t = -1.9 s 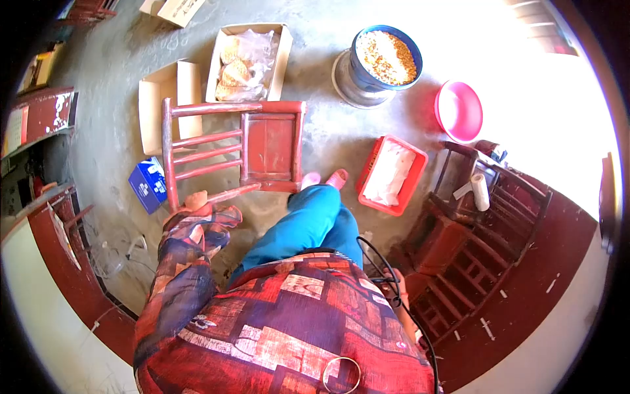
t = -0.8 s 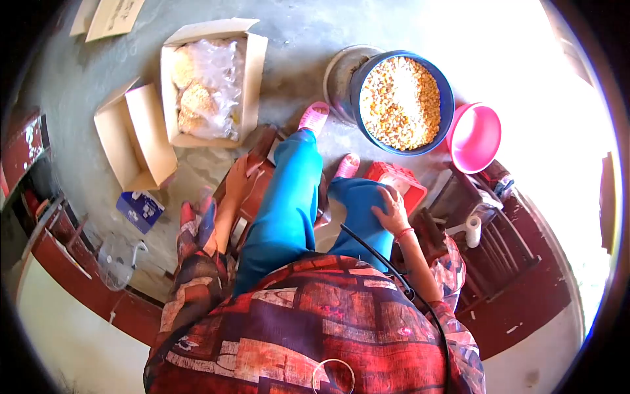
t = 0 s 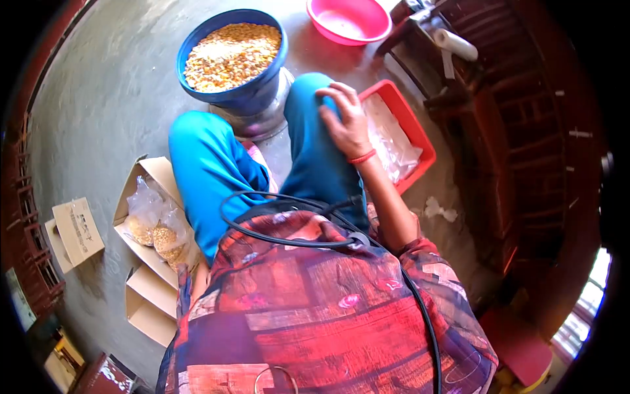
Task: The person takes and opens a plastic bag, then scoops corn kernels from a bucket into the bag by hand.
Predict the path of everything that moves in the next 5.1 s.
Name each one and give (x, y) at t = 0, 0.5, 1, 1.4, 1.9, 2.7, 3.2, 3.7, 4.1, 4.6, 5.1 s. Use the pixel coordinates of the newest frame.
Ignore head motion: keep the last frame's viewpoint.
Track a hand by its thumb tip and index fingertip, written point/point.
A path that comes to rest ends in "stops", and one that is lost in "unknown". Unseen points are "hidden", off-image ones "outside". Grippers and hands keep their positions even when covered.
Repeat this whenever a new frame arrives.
clear plastic bag: hidden hidden (381, 153) (383, 155) (344, 126) (190, 62) (210, 71) (204, 70) (178, 88) (159, 129) (164, 108)
left hand: (203, 212)/(200, 206) (147, 171)/(141, 159) (165, 161)/(163, 145) (165, 159)/(162, 142) (272, 140)/(262, 105) (210, 67)/(207, 61) (187, 53)/(191, 49) (133, 53)/(141, 55) (139, 76)/(140, 71) (132, 100)/(139, 90) (98, 107)/(115, 84)
right hand: (326, 109)/(325, 94) (371, 184)/(375, 176) (377, 176)/(373, 171) (390, 161)/(395, 154) (383, 110)/(381, 100) (222, 75)/(216, 44) (219, 62)/(214, 57) (258, 21)/(233, 40) (232, 76)/(223, 81) (186, 100)/(182, 48) (224, 118)/(224, 119)

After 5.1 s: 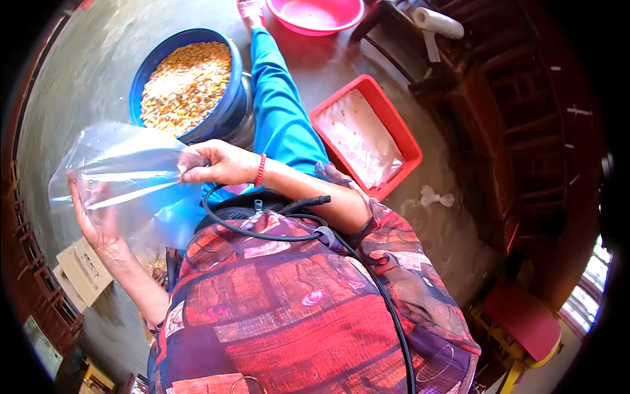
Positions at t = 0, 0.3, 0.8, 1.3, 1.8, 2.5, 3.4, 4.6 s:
clear plastic bag: (128, 179) (168, 150) (164, 146) (129, 149) (77, 191) (103, 215) (123, 197) (174, 187)
left hand: (68, 195)/(74, 168) (127, 175)/(145, 155) (128, 177)/(133, 173) (110, 194)/(106, 184) (81, 243)/(72, 241) (102, 224)/(100, 212) (108, 232)/(115, 193) (86, 380)/(78, 377)
right hand: (186, 183)/(188, 181) (197, 138)/(197, 142) (187, 135)/(191, 141) (158, 158)/(150, 159) (76, 95)/(68, 114) (121, 167)/(129, 172) (139, 167)/(136, 171) (199, 153)/(197, 152)

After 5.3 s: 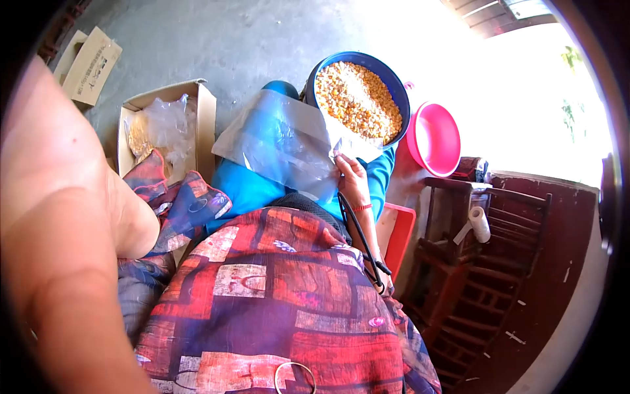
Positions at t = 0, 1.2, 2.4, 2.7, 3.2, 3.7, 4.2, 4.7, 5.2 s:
clear plastic bag: (287, 141) (291, 138) (325, 140) (312, 154) (310, 146) (311, 141) (303, 143) (295, 149) (324, 142)
left hand: (166, 288)/(204, 302) (324, 157)/(325, 143) (334, 142)/(336, 93) (301, 114)/(308, 115) (282, 116)/(300, 110) (280, 135)/(282, 124) (275, 125)/(273, 127) (269, 120)/(274, 111) (287, 144)/(282, 139)
right hand: (338, 158)/(334, 153) (331, 142)/(331, 151) (342, 121)/(347, 120) (348, 139)/(348, 132) (351, 145)/(354, 139) (355, 141)/(354, 136) (350, 140)/(348, 137) (342, 151)/(340, 141) (382, 137)/(382, 126)

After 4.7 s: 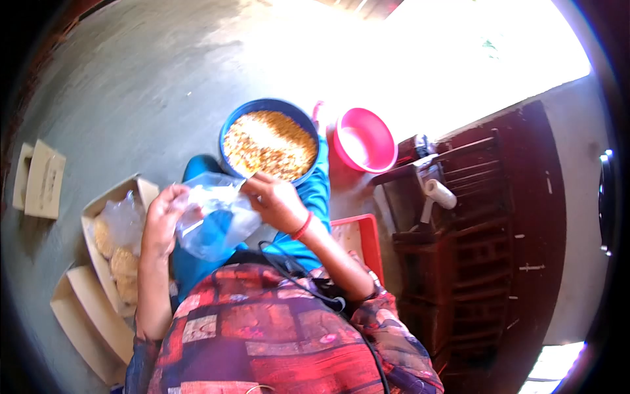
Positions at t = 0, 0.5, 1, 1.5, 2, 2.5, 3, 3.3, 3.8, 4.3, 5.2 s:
clear plastic bag: (215, 215) (234, 200) (218, 192) (220, 210) (233, 193) (233, 206) (266, 194) (286, 194) (260, 213) (265, 216) (260, 207)
left hand: (187, 199)/(188, 191) (207, 213)/(203, 211) (196, 195)/(202, 173) (218, 195)/(223, 185) (238, 223)/(236, 211) (242, 216)/(244, 208) (258, 240)/(255, 219) (266, 210)/(265, 190) (245, 199)/(254, 205) (244, 200)/(251, 203) (235, 201)/(242, 204)
right hand: (254, 200)/(248, 193) (278, 174)/(275, 165) (253, 203)/(239, 187) (245, 218)/(230, 202) (257, 171)/(246, 162) (257, 235)/(243, 227) (289, 180)/(292, 163) (264, 229)/(258, 219) (276, 229)/(278, 210) (277, 204)/(268, 203) (230, 157)/(224, 149)

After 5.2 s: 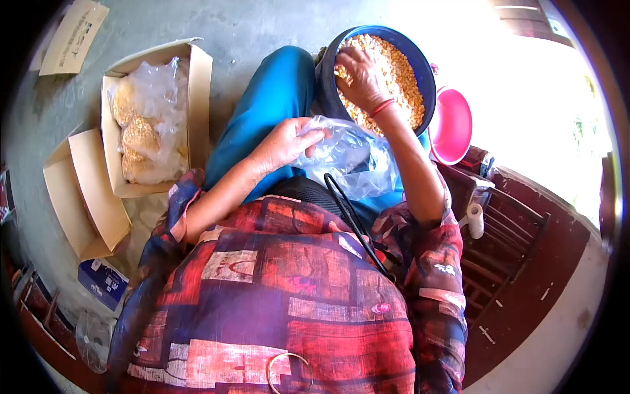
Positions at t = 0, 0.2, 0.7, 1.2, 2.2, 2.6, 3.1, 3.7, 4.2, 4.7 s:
clear plastic bag: (349, 158) (353, 154) (376, 168) (463, 130) (382, 114) (385, 114) (395, 144) (400, 135) (393, 138) (389, 141)
left hand: (324, 134)/(327, 140) (325, 130)/(331, 134) (360, 173)/(361, 179) (470, 42)/(485, 62) (389, 77)/(392, 57) (395, 92)/(404, 95) (407, 117)/(413, 82) (386, 145)/(391, 139) (379, 146)/(387, 148) (391, 133)/(399, 133)
right hand: (337, 74)/(334, 62) (355, 96)/(350, 88) (342, 99)/(336, 89) (383, 110)/(381, 95) (404, 98)/(400, 102) (404, 92)/(401, 84) (394, 154)/(397, 128) (369, 53)/(367, 44) (393, 84)/(390, 78) (383, 68)/(380, 65)

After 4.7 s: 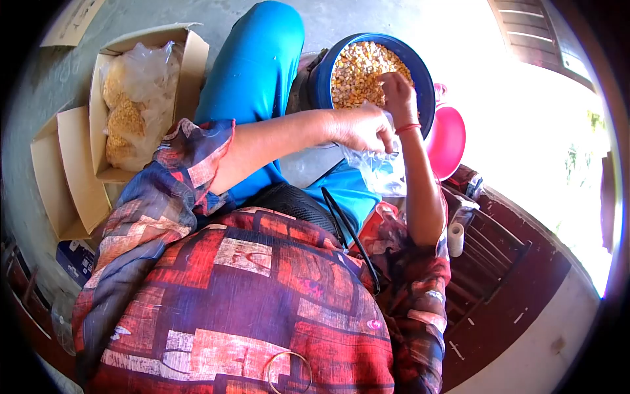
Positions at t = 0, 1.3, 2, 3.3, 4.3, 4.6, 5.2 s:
clear plastic bag: (379, 160) (381, 146) (374, 144) (379, 146) (378, 136) stops
left hand: (382, 152)/(390, 152) (374, 124)/(371, 123) (384, 103)/(389, 100) (352, 128)/(360, 134) (384, 87)/(388, 81) (378, 78)/(391, 70) (373, 92)/(374, 91)
right hand: (383, 80)/(381, 76) (407, 80)/(412, 72) (419, 73)/(411, 71) (431, 124)/(418, 119) (432, 84)/(427, 88) (424, 85)/(417, 89) (406, 103)/(395, 102)

